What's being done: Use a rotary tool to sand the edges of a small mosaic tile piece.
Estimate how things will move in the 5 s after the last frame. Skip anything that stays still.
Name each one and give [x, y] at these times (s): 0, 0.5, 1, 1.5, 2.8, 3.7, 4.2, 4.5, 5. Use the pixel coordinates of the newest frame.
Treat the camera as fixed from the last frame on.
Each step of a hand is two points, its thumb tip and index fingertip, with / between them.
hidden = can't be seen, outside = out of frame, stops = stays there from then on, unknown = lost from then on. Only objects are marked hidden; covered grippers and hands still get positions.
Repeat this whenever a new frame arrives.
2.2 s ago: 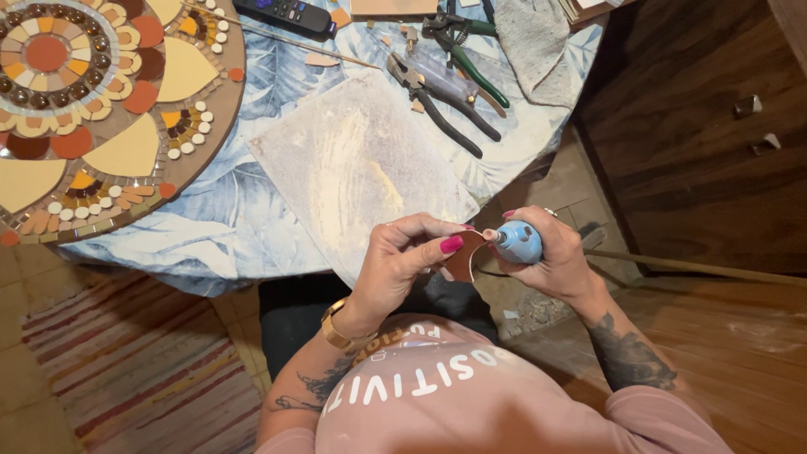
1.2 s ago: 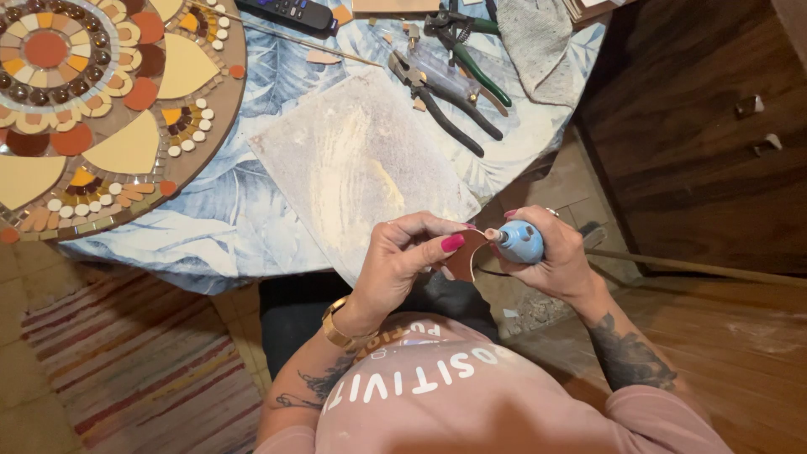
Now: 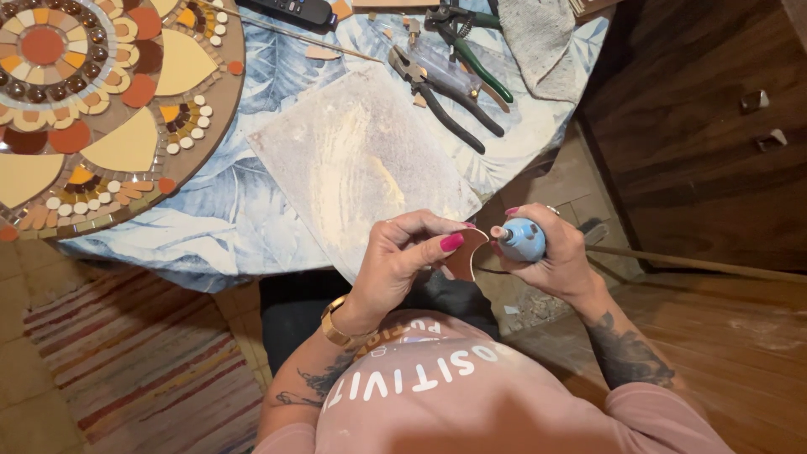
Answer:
blue rotary tool: [522, 240] [529, 212] [543, 183] [506, 225] [504, 231] [504, 232] stops
small curved brown tile piece: [462, 253] [461, 237] [446, 225] [455, 240] [461, 255] stops
left hand: [457, 238]/[460, 229] [456, 229]/[454, 216] [441, 223]/[434, 210] [444, 230]/[443, 218] [453, 245]/[454, 232] [447, 239]/[451, 222] [447, 240]/[453, 225] stops
right hand: [498, 241]/[510, 214] [501, 229]/[524, 184] [511, 208]/[543, 155] [482, 228]/[496, 195] [473, 234]/[492, 203] [474, 232]/[494, 203] [468, 235]/[489, 207] [469, 237]/[488, 208] [469, 243]/[490, 209]

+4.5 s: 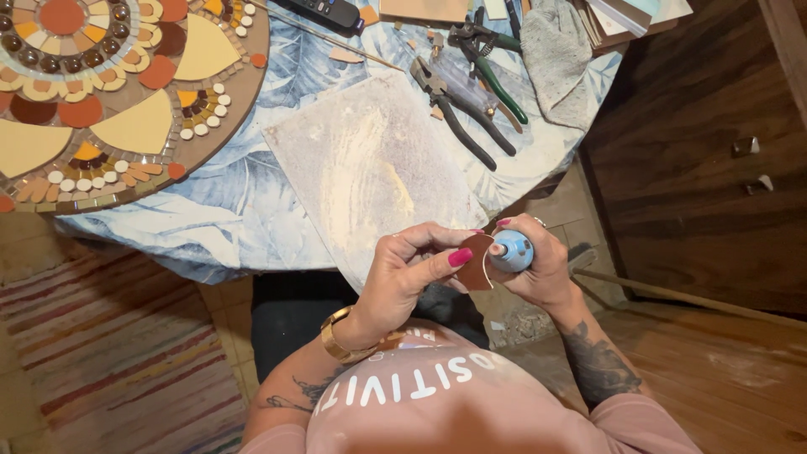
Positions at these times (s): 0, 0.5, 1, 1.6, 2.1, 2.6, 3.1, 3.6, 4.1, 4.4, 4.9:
blue rotary tool: [511, 251] [513, 252] [556, 194] [522, 243] [517, 244] [516, 244] [514, 246] [516, 247] [514, 248] [516, 246] [529, 243]
small curved brown tile piece: [473, 262] [475, 264] [471, 249] [477, 257] [477, 259] [476, 259] [477, 261] [478, 262] [477, 264] [482, 276] [467, 240]
left hand: [465, 251]/[470, 239] [467, 253]/[472, 240] [464, 242]/[464, 229] [466, 247]/[467, 233] [462, 250]/[464, 237] [462, 249]/[465, 236] [464, 251]/[466, 237] [466, 251]/[467, 240] [468, 253]/[468, 242] [473, 259]/[477, 246] [461, 243]/[467, 203]
right hand: [481, 250]/[502, 223] [480, 256]/[504, 224] [521, 203]/[562, 171] [490, 242]/[515, 214] [486, 245]/[509, 216] [484, 247]/[509, 216] [484, 249]/[508, 219] [486, 249]/[508, 218] [482, 249]/[505, 219] [484, 247]/[507, 215] [495, 242]/[523, 213]

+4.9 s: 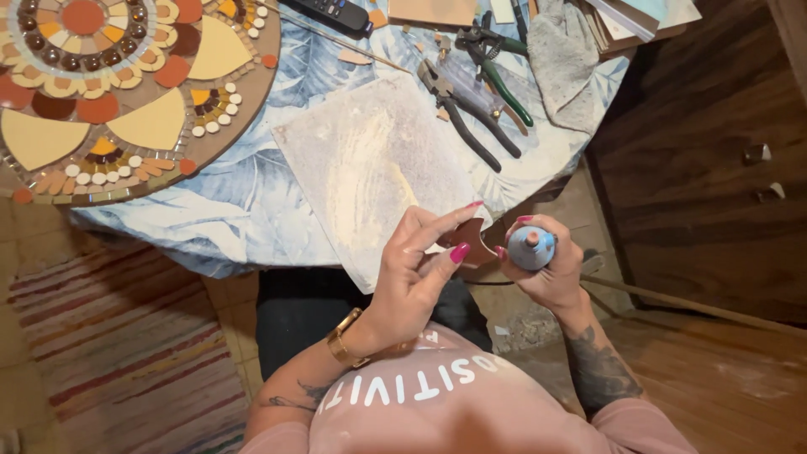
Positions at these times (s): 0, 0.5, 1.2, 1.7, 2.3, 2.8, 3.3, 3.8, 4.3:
blue rotary tool: [531, 247] [534, 249] [515, 243] [493, 250] stops
small curved brown tile piece: [469, 242] [446, 228] [451, 251] [450, 253] stops
left hand: [464, 245]/[470, 205] [449, 208]/[445, 208] [444, 222]/[451, 226] [430, 210]/[452, 234] [439, 217]/[448, 245] stops
right hand: [498, 245]/[526, 217] [501, 248]/[531, 219] [482, 242]/[502, 218] [461, 248]/[483, 225] [471, 242]/[482, 225] [470, 242]/[483, 228] stops

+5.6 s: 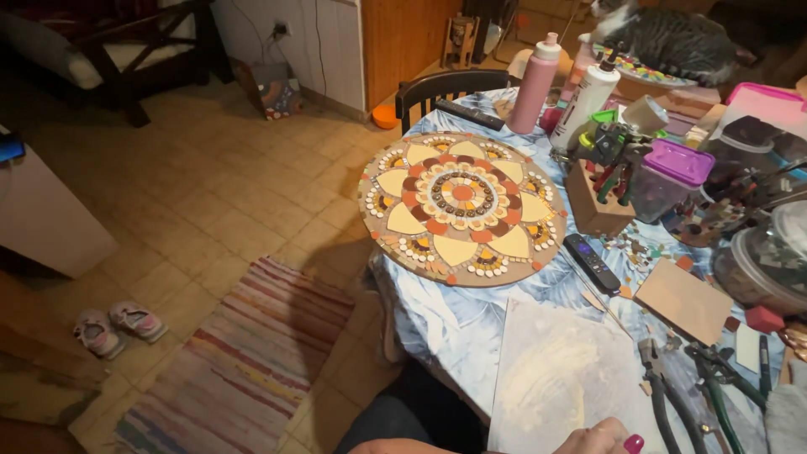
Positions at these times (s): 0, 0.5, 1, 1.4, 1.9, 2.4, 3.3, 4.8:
blue rotary tool: hidden hidden [595, 382] [545, 333] [539, 328] stops
small curved brown tile piece: hidden hidden [573, 388] [522, 351] [517, 347] stops

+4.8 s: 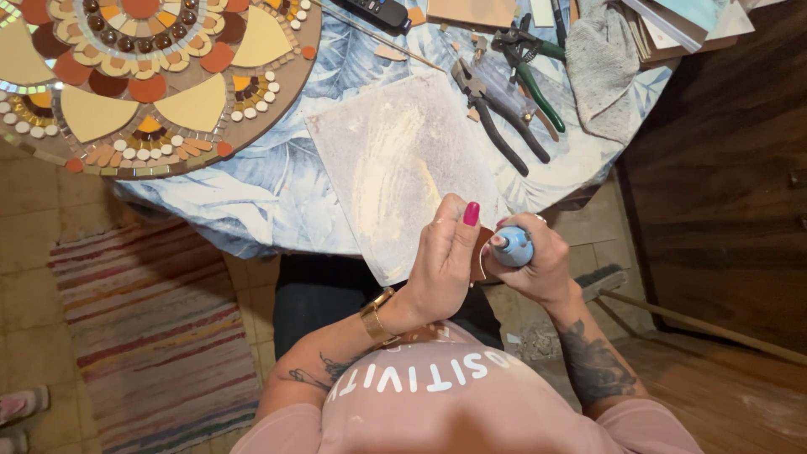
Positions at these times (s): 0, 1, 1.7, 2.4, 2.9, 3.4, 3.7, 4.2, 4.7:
blue rotary tool: [511, 246] [512, 250] [509, 252] [512, 251] [513, 251] [505, 265] [512, 253] [510, 256] [514, 250]
right hand: [484, 244]/[503, 228] [485, 245]/[503, 231] [483, 246]/[500, 232] [485, 246]/[503, 231] [489, 244]/[505, 231] [480, 261]/[494, 245] [486, 247]/[503, 232] stops

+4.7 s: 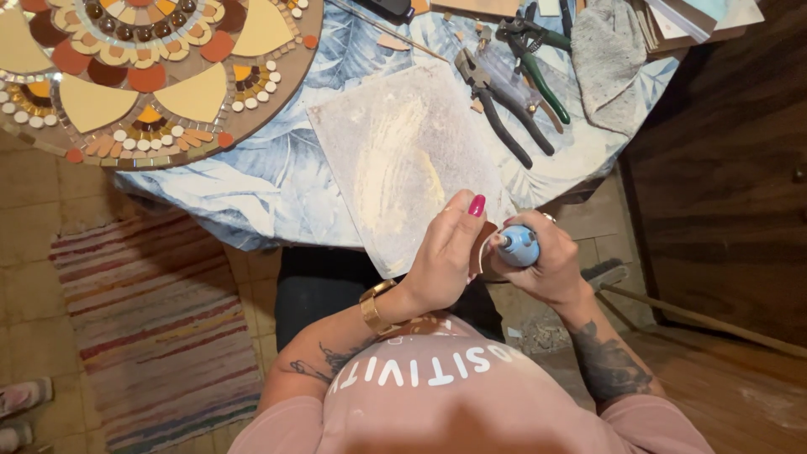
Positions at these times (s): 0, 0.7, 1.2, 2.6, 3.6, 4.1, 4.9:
blue rotary tool: [517, 246] [509, 252] [506, 262] [508, 264] [512, 253] [519, 251] [520, 249]
right hand: [492, 240]/[509, 226] [484, 253]/[504, 229] [475, 268]/[492, 241] [481, 263]/[494, 244] [487, 256]/[505, 231] stops

